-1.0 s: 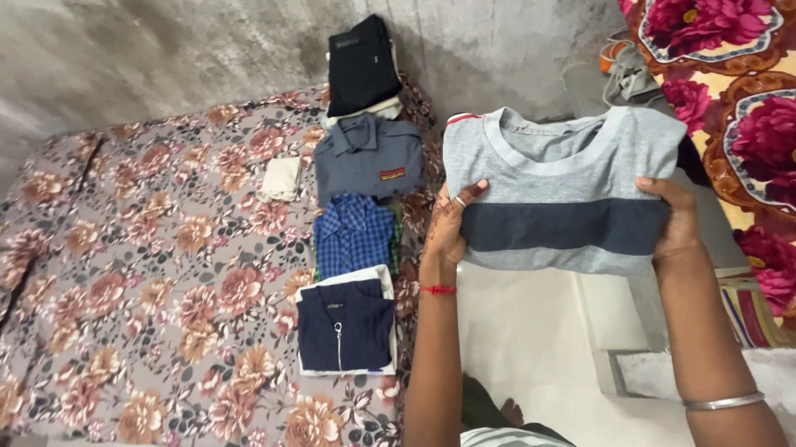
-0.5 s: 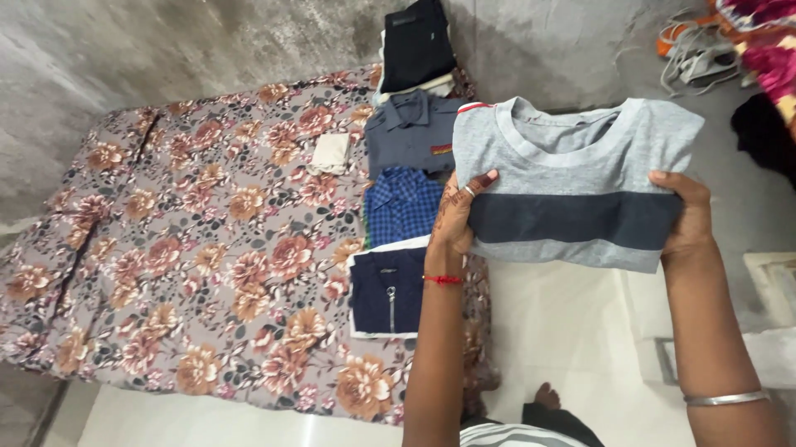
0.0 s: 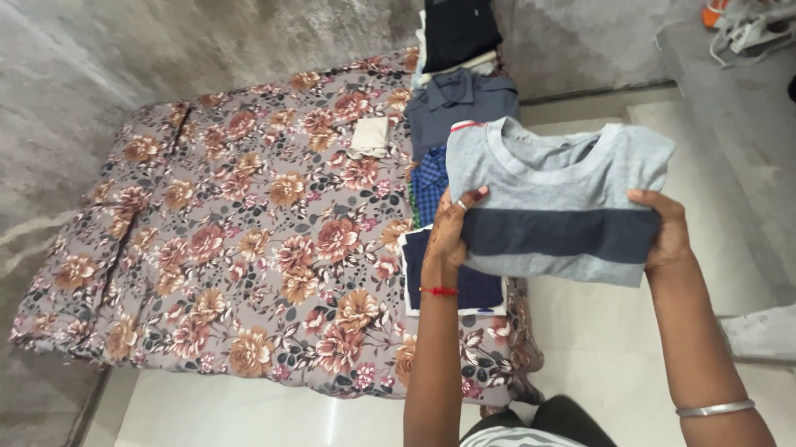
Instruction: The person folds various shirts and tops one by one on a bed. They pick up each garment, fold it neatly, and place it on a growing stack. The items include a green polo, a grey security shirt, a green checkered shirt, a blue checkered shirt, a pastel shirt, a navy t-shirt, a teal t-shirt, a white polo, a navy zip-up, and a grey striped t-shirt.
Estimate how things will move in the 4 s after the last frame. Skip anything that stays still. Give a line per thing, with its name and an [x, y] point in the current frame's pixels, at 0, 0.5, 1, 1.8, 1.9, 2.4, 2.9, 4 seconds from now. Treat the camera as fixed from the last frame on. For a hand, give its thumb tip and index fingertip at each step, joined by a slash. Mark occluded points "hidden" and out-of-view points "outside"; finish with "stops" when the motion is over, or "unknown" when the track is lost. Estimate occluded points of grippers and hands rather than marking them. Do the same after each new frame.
grey t-shirt with dark stripe: [558, 205] [485, 243] [457, 286] [440, 275] [433, 274] stops
left hand: [483, 194]/[479, 173] [413, 246]/[409, 225] [402, 272]/[403, 261] [427, 262]/[415, 238] [431, 253]/[418, 227] [496, 255]/[494, 213] [694, 230]/[698, 176] outside
right hand: [635, 191]/[612, 181] [531, 232]/[525, 229] [482, 271]/[479, 271] [448, 258]/[459, 243] [440, 251]/[449, 232] [503, 256]/[514, 221] [707, 232]/[732, 184] outside

